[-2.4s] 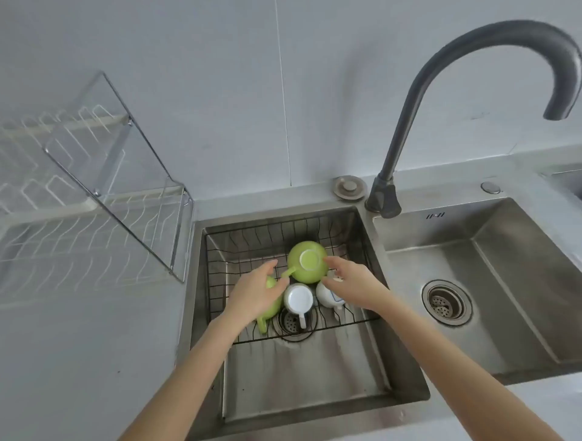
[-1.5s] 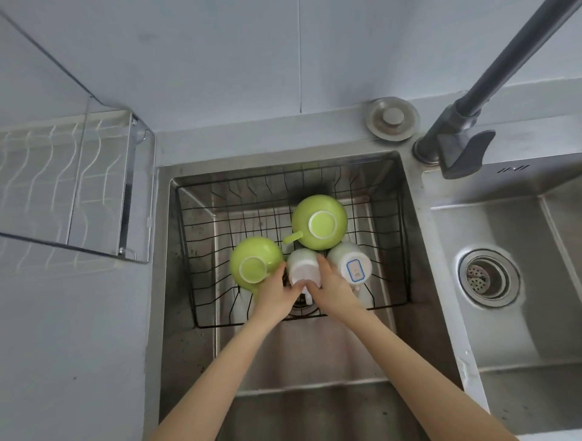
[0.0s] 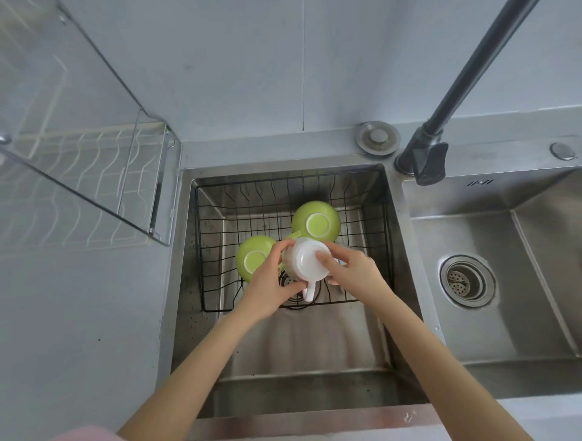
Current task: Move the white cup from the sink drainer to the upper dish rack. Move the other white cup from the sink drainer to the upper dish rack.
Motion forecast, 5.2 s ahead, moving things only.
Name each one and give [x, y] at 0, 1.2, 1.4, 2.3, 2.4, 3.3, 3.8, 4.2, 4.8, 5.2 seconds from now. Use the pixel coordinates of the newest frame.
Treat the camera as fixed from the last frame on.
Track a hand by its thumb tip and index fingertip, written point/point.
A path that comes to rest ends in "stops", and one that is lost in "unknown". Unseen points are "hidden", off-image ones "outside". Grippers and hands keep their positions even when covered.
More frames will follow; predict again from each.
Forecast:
plain white mug: [306, 260] [155, 301] [15, 308] outside outside outside outside stops
left hand: [308, 285]/[299, 242] [161, 320]/[140, 249] [31, 337]/[6, 243] outside outside outside outside outside [141, 146]/[140, 53] [294, 213]/[280, 144]
right hand: [319, 251]/[313, 240] [161, 323]/[173, 248] [34, 333]/[53, 237] outside outside outside outside outside [240, 175]/[228, 53] [360, 234]/[351, 167]

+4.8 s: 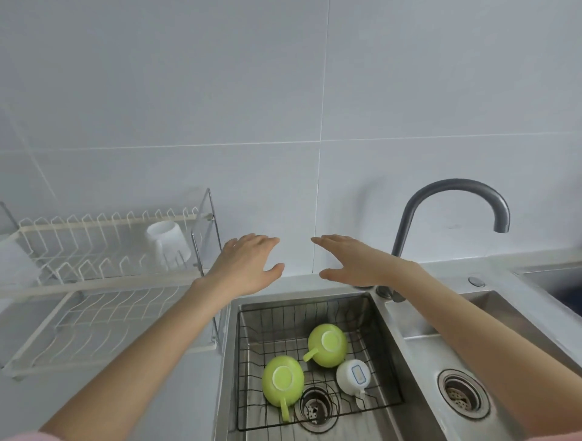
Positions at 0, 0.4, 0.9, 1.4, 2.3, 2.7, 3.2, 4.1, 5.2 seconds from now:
white mug with blue sticker: [353, 376] [353, 376] [353, 376] [351, 374] [350, 378] [355, 377] [347, 357] [259, 327] [73, 222]
left hand: [284, 259]/[280, 232] [331, 296]/[319, 266] [344, 338]/[329, 316] [354, 361]/[341, 347] [347, 364]/[346, 360] [360, 382]/[353, 361] [357, 371]/[339, 344] [256, 348]/[243, 307] [59, 227]/[62, 203]
right hand: [318, 269]/[310, 232] [364, 307]/[353, 277] [360, 337]/[353, 319] [356, 361]/[358, 350] [353, 360]/[352, 352] [357, 356]/[354, 351] [369, 352]/[352, 335] [264, 335]/[262, 297] [61, 222]/[80, 194]

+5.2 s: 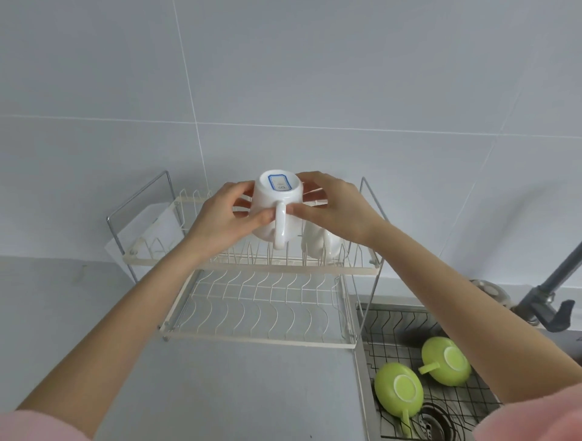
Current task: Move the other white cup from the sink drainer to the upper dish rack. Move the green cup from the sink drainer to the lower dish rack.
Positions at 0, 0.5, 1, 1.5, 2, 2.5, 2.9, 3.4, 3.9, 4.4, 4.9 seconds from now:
white mug with blue sticker: [276, 205] [253, 213] [249, 226] stops
left hand: [282, 210]/[269, 184] [256, 216]/[250, 200] [249, 227]/[243, 207] [249, 230]/[249, 210] [252, 208]/[245, 183] [353, 214]/[334, 176] [467, 241]/[443, 200] [522, 291]/[491, 255] [489, 315]/[467, 297] [464, 343]/[440, 332] [452, 354]/[428, 338]
right hand: [286, 205]/[290, 176] [256, 212]/[262, 197] [250, 224]/[258, 211] [253, 227]/[263, 210] [282, 218]/[281, 192] [391, 235]/[388, 191] [487, 268]/[477, 222] [554, 307]/[534, 265] [523, 329]/[508, 308] [487, 356]/[482, 347] [467, 361]/[467, 362]

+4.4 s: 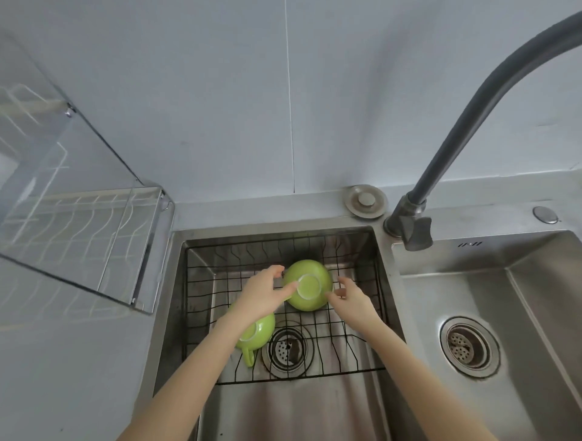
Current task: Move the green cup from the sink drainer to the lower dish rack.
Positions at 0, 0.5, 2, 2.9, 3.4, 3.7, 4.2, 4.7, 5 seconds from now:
green cup: [307, 285] [308, 287] [308, 325] [186, 402] [57, 408] [36, 385] [61, 303] [73, 288] [68, 287]
left hand: [298, 281]/[284, 264] [306, 282]/[290, 263] [301, 330]/[282, 301] outside/[126, 388] outside outside [1, 333]/[9, 288] [28, 311]/[36, 284] [26, 310]/[26, 265]
right hand: [327, 290]/[335, 274] [321, 288]/[330, 284] [323, 326]/[335, 306] [157, 435]/[200, 377] outside/[56, 387] outside/[29, 354] [8, 350]/[55, 275] [33, 320]/[64, 262] [29, 322]/[64, 264]

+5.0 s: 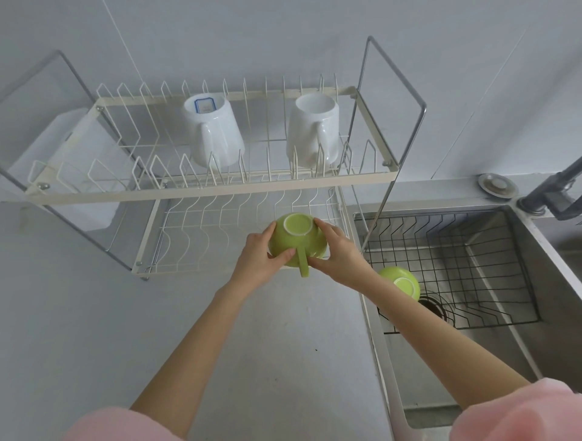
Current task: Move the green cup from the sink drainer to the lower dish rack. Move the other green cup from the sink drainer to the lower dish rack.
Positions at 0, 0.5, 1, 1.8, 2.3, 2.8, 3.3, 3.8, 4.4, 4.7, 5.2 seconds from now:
green cup: [297, 239] [295, 222] stops
green cup: [398, 286] [398, 286] [398, 286] [398, 286] [398, 286] [398, 286] [399, 289] [384, 293] [383, 295] [390, 289] [414, 284]
left hand: [293, 250]/[274, 219] [291, 235]/[274, 202] [293, 233]/[277, 200] [284, 254]/[275, 225] [358, 302]/[347, 270] [437, 295]/[419, 267] [431, 295]/[413, 284] [409, 289]/[394, 286] [401, 286]/[382, 286] [409, 278]/[390, 277] [433, 285]/[411, 276]
right hand: [302, 257]/[313, 216] [300, 236]/[311, 200] [301, 234]/[312, 197] [321, 271]/[318, 228] [399, 310]/[395, 268] [473, 304]/[466, 270] [460, 293]/[451, 272] [423, 290]/[420, 283] [413, 288]/[414, 278] [424, 283]/[423, 273] [466, 285]/[460, 273]

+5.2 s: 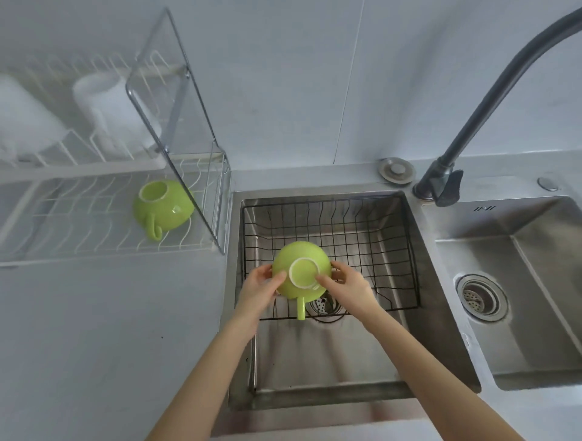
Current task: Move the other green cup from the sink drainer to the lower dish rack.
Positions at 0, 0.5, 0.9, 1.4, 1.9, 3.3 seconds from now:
green cup: [301, 271] [262, 283] [205, 284] [149, 256] [120, 228] [128, 210]
left hand: [285, 273]/[276, 264] [220, 304]/[217, 283] [142, 323]/[137, 280] [73, 287]/[70, 247] [46, 239]/[45, 216] [68, 211]/[64, 187]
right hand: [315, 273]/[325, 261] [260, 298]/[272, 280] [176, 302]/[202, 283] [99, 262]/[134, 248] [70, 228]/[96, 227] [82, 212]/[110, 191]

